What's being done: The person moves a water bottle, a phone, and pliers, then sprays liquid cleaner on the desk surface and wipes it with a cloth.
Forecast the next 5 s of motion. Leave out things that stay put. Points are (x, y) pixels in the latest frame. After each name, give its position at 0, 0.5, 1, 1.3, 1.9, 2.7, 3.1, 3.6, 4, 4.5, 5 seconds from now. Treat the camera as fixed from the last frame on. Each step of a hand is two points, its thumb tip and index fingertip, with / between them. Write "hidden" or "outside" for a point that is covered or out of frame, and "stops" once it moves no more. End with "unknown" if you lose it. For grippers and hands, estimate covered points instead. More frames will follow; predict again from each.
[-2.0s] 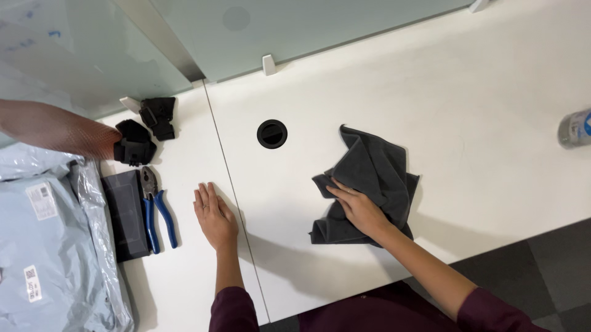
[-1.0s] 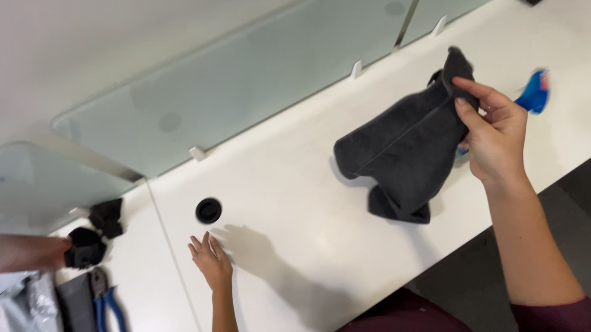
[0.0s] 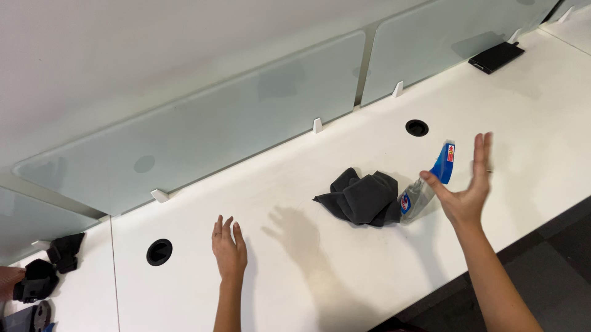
clear spray bottle with blue trigger: (426, 186) (442, 181) (409, 198) (344, 231) (290, 216) (356, 323) (370, 307) (343, 265) (390, 236) (430, 183) (431, 188)
left hand: (236, 225)/(232, 220) (235, 246)/(229, 242) (275, 262)/(254, 247) (264, 262)/(242, 246) (223, 266)/(201, 255) (232, 263)/(213, 249) (231, 260)/(213, 248) (230, 251)/(211, 238) (234, 232)/(214, 219) (235, 228)/(214, 216) (235, 227)/(213, 214)
right hand: (424, 174)/(477, 140) (437, 156)/(450, 143) (393, 179)/(397, 173) (317, 211)/(316, 204) (262, 194)/(267, 196) (323, 292)/(326, 291) (335, 280)/(341, 279) (329, 238)/(335, 237) (376, 213)/(373, 199) (430, 160)/(433, 146) (429, 161)/(434, 158)

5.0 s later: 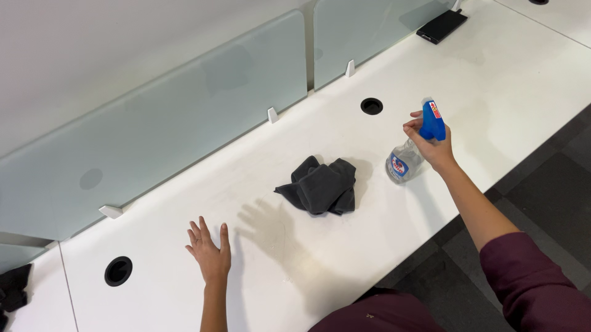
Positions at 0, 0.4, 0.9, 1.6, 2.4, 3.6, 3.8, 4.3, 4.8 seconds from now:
dark grey cloth: (319, 186) (319, 186) (319, 186) (319, 188) (305, 165) (238, 224) (224, 227) (198, 208) (203, 206)
clear spray bottle with blue trigger: (413, 148) (414, 148) (413, 136) (413, 136) (413, 136) hidden hidden hidden hidden
left hand: (226, 226)/(201, 218) (216, 218)/(194, 212) (197, 216)/(183, 214) (287, 220)/(276, 197) (263, 135)/(257, 132) (136, 233)/(116, 231) (135, 231)/(114, 229) (133, 234)/(112, 232) (131, 236)/(109, 233)
right hand: (405, 126)/(408, 123) (406, 129)/(431, 111) (442, 155)/(478, 159) (347, 206)/(361, 200) (350, 167)/(374, 174) (214, 273)/(208, 253) (201, 264)/(196, 243) (162, 206)/(161, 187) (156, 201)/(159, 183)

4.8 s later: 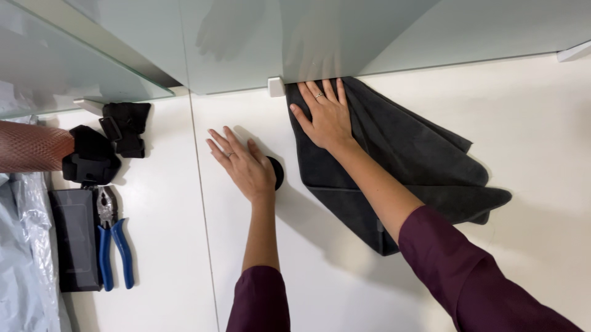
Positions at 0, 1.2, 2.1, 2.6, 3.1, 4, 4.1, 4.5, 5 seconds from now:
dark grey cloth: (392, 161) (432, 165) (415, 191) (467, 188) (416, 239) (391, 224) (392, 226) (406, 259) (429, 295)
left hand: (247, 141)/(224, 126) (252, 136)/(228, 123) (247, 139)/(226, 127) (244, 136)/(223, 125) (242, 134)/(225, 123) (248, 142)/(232, 129) (241, 157)/(224, 142) (215, 287)/(196, 268) (219, 292)/(196, 277)
right hand: (294, 105)/(301, 78) (368, 114)/(383, 88) (334, 187)/(337, 156) (410, 161)/(422, 136) (338, 271)/(338, 242) (298, 196)/(297, 169) (298, 206)/(297, 178) (310, 292)/(308, 259) outside/(351, 322)

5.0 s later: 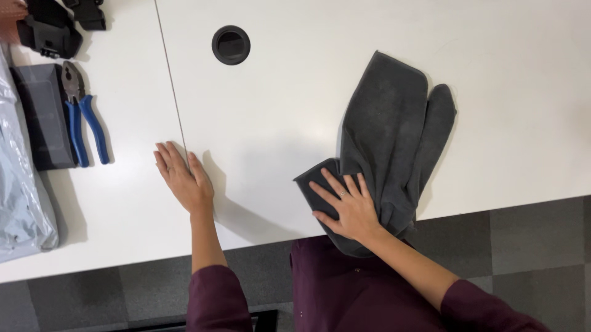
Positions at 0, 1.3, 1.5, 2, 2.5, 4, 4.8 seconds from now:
dark grey cloth: (383, 157) (430, 162) (438, 159) (425, 150) (420, 126) (346, 118) (234, 150)
left hand: (192, 154)/(169, 143) (186, 152)/(171, 141) (184, 154)/(173, 143) (229, 84)/(212, 70) (242, 61)/(224, 42) (356, 128)/(357, 122) (354, 105)/(336, 75)
right hand: (316, 214)/(314, 183) (346, 195)/(351, 169) (362, 172)/(367, 147) (351, 122)/(349, 99) (349, 52)/(353, 29) (471, 162)/(480, 137) (529, 151)/(558, 123)

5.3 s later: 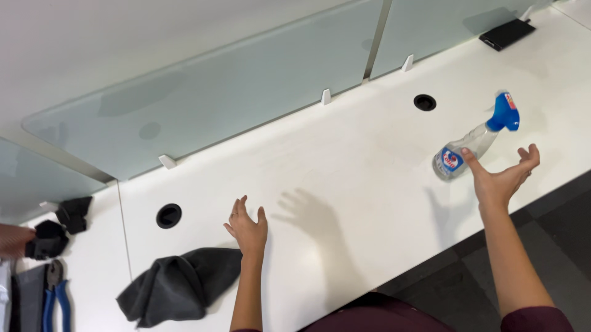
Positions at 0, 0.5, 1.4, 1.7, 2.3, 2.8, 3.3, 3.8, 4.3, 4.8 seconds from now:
clear spray bottle with blue trigger: (474, 142) (485, 133) (442, 147) (408, 161) (427, 194) (460, 228) (465, 193) (457, 156) (504, 198) (523, 212)
left hand: (261, 210)/(244, 198) (321, 212)/(298, 203) (323, 213)/(294, 198) (321, 213)/(291, 198) (320, 212)/(290, 197) (316, 206)/(292, 195) (320, 201)/(298, 193) (319, 197)/(298, 191) (330, 186)/(309, 178) (332, 181)/(313, 172)
right hand: (465, 154)/(531, 146) (488, 112)/(500, 104) (418, 138)/(418, 131) (379, 147)/(376, 147) (392, 180)/(389, 178) (424, 216)/(425, 216) (432, 174)/(426, 171) (430, 136)/(428, 134) (471, 182)/(473, 181) (482, 190)/(487, 193)

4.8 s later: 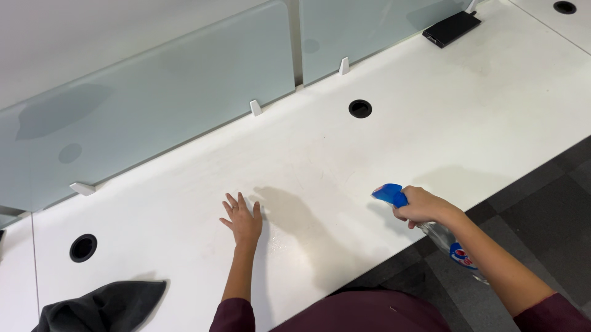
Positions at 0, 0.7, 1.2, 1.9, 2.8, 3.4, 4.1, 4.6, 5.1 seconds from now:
dark grey cloth: (103, 309) (103, 309) (103, 309) (103, 309) (103, 309) (103, 309) (103, 309) (98, 307) (76, 312)
clear spray bottle with blue trigger: (439, 235) (449, 235) (433, 196) (453, 177) (505, 132) (497, 121) hidden hidden hidden
left hand: (257, 204)/(238, 194) (252, 204)/(233, 196) (249, 205)/(230, 196) (242, 204)/(223, 197) (227, 208)/(207, 206) (218, 216)/(195, 214) (155, 265)/(138, 264) (60, 330)/(45, 331) (70, 313)/(66, 314)
right hand: (396, 214)/(402, 216) (409, 216)/(408, 214) (405, 166)/(409, 166) (438, 147)/(437, 136) (518, 110)/(532, 98) (505, 114)/(560, 103) (317, 165)/(319, 160) (174, 218)/(170, 211) (96, 297)/(77, 274)

